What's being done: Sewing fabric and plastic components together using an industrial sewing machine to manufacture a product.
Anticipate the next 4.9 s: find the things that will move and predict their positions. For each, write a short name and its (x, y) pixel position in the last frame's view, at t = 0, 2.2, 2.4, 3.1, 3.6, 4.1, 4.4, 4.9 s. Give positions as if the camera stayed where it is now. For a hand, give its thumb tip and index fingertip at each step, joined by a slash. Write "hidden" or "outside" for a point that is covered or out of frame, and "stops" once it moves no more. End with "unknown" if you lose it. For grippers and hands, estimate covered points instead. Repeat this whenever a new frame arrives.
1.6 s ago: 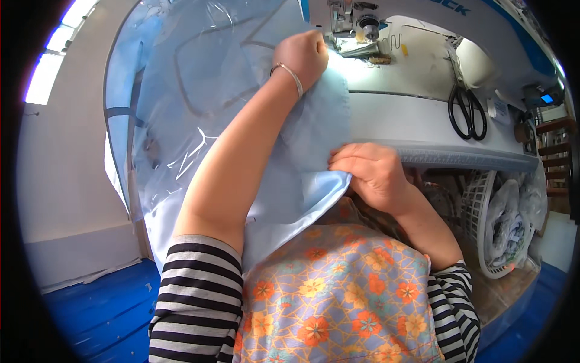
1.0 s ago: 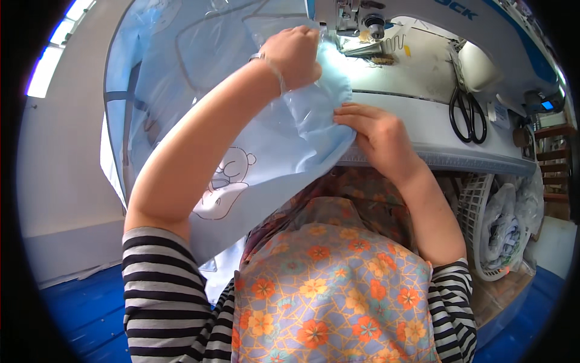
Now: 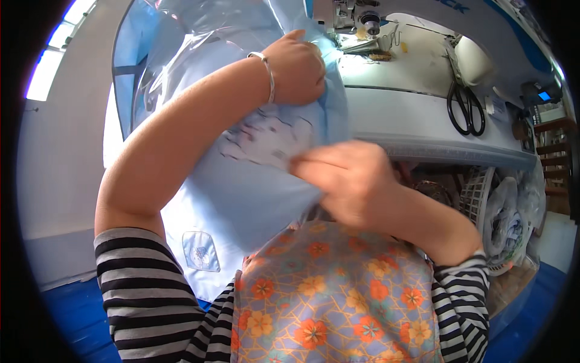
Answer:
large light blue printed fabric cover with clear plastic panels: (231, 127) (215, 64) (211, 69) (207, 60) (216, 87) (207, 85) (204, 56) (165, 94)
left hand: (314, 81)/(307, 81) (201, 120)/(212, 103) (209, 134)/(221, 112) (223, 107)/(244, 83) (298, 154)/(305, 132) (340, 102)/(338, 105) (307, 119)/(301, 103) (232, 38)/(209, 51)
right hand: (322, 192)/(301, 178) (346, 103)/(330, 94) (351, 96)/(335, 89) (342, 80)/(335, 68) (347, 80)/(336, 64) (352, 88)/(342, 75) (340, 90)/(332, 80) (195, 144)/(185, 137)

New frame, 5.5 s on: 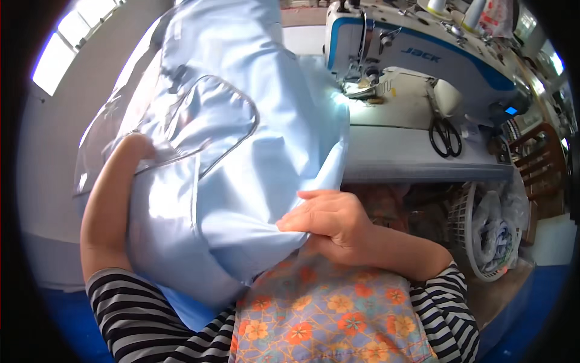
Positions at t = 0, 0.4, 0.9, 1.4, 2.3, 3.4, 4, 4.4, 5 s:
large light blue printed fabric cover with clear plastic panels: (227, 145) (236, 143) (254, 127) (254, 116) (260, 119) (259, 151) (258, 117) (263, 118) (265, 120)
left hand: (155, 161)/(150, 152) (318, 148)/(324, 125) (346, 146)/(343, 130) (344, 130)/(340, 123) (322, 117)/(331, 105) (313, 98)/(322, 91) (311, 112)/(319, 103) (318, 122)/(328, 109) (320, 118)/(330, 106)
right hand: (300, 236)/(282, 226) (319, 234)/(309, 233) (335, 214)/(328, 214) (339, 173)/(334, 175) (492, 146)/(495, 146) (415, 200)/(410, 198) (391, 146)/(392, 149) (387, 153)/(389, 156) (483, 179)/(479, 181)

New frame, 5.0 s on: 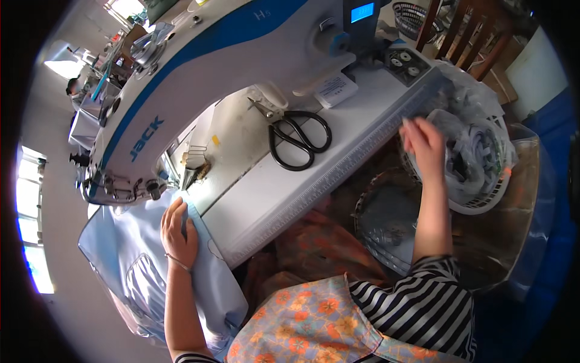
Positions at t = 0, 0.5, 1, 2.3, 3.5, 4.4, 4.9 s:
large light blue printed fabric cover with clear plastic panels: (150, 268) (149, 282) (149, 297) (149, 297) (164, 281) (158, 274) (190, 261)
short grey strap with black buckle: (406, 123) (369, 78) (244, 256) (210, 295) (183, 192) (162, 205) (158, 198)
left hand: (185, 221)/(183, 205) (190, 224)/(189, 209) (252, 261)/(250, 247) (224, 282)/(217, 264) (188, 205)/(190, 199) (191, 203)/(190, 190) (181, 337)/(167, 337)
right hand: (404, 120)/(401, 126) (364, 86)/(364, 81) (248, 248)/(244, 245) (238, 279)/(231, 281) (198, 182)/(208, 180) (187, 160)/(189, 153) (264, 270)/(247, 269)

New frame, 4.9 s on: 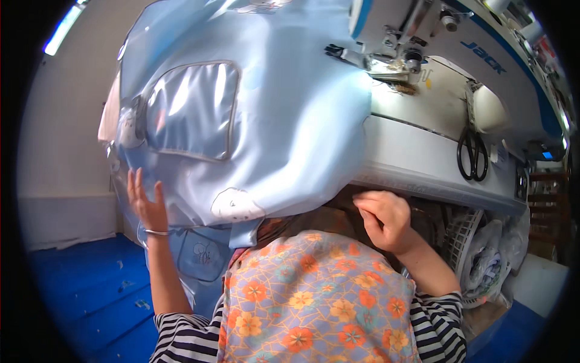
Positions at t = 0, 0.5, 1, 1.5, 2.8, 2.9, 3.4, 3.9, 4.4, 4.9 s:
large light blue printed fabric cover with clear plastic panels: (245, 123) (236, 129) (235, 134) (228, 132) (226, 130) (227, 127) (227, 111) (231, 104) (241, 103) (263, 99)
left hand: (157, 186)/(141, 174) (166, 228)/(153, 242) (147, 198)/(161, 187) (145, 185)/(159, 169) (58, 135)/(68, 128) (58, 134)/(68, 127) (79, 71)/(88, 69) (97, 9)/(108, 5) unknown
right hand: (361, 207)/(355, 194) (321, 204)/(316, 185) (326, 203)/(319, 189) (343, 202)/(347, 186) (360, 220)/(351, 214) (360, 212)/(352, 203) (362, 176)/(349, 161) (373, 134)/(362, 114) (380, 123)/(374, 110) (375, 111)/(374, 105)

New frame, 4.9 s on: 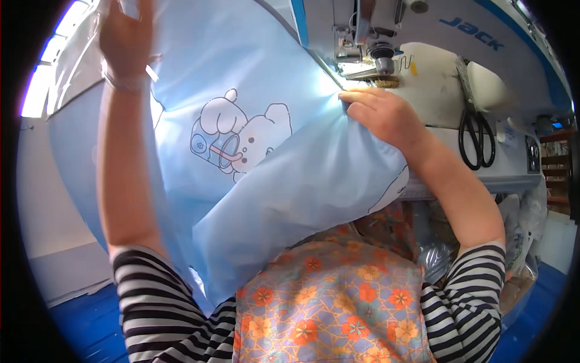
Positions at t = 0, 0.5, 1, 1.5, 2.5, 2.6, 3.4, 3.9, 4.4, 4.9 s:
large light blue printed fabric cover with clear plastic panels: (227, 145) (210, 172) (213, 143) (225, 166) (190, 139) (190, 139) (191, 148) (192, 152) (201, 172) (210, 160)
left hand: outside (327, 109)/(330, 89) (323, 95)/(329, 71) (317, 224)/(321, 190) (246, 161)/(263, 141) (245, 157)/(261, 136) (281, 148)/(285, 136) (332, 128)/(330, 122) (249, 84)/(233, 58) (182, 86)/(160, 85)
right hand: (357, 115)/(354, 110) (366, 109)/(360, 104) (366, 103)/(357, 97) (363, 103)/(352, 95) (358, 118)/(343, 107) (357, 118)/(343, 107) (347, 114)/(334, 94) (353, 110)/(337, 92) (273, 244)/(255, 234) (303, 249)/(300, 244)

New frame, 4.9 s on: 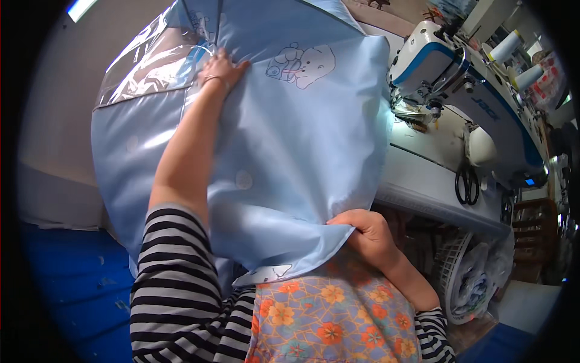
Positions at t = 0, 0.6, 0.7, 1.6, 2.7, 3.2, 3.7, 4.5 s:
large light blue printed fabric cover with clear plastic panels: (249, 136) (260, 138) (264, 135) (299, 118) (299, 118) (299, 118) (299, 118) (243, 56)
light blue fabric flap with grey trim: hidden hidden hidden (390, 277) (385, 283) (459, 285) (464, 132) (293, 179)
left hand: (249, 62)/(226, 50) (361, 138)/(378, 121) (377, 151)/(387, 132) (477, 302)/(493, 291) (426, 253)/(428, 238) (406, 289)/(453, 243) (246, 5)/outside (382, 140)/(388, 120)
right hand: (336, 229)/(332, 225) (340, 232)/(335, 225) (346, 230)/(341, 225) (388, 268)/(388, 266) (393, 310)/(389, 314) (493, 295)/(491, 289) unknown

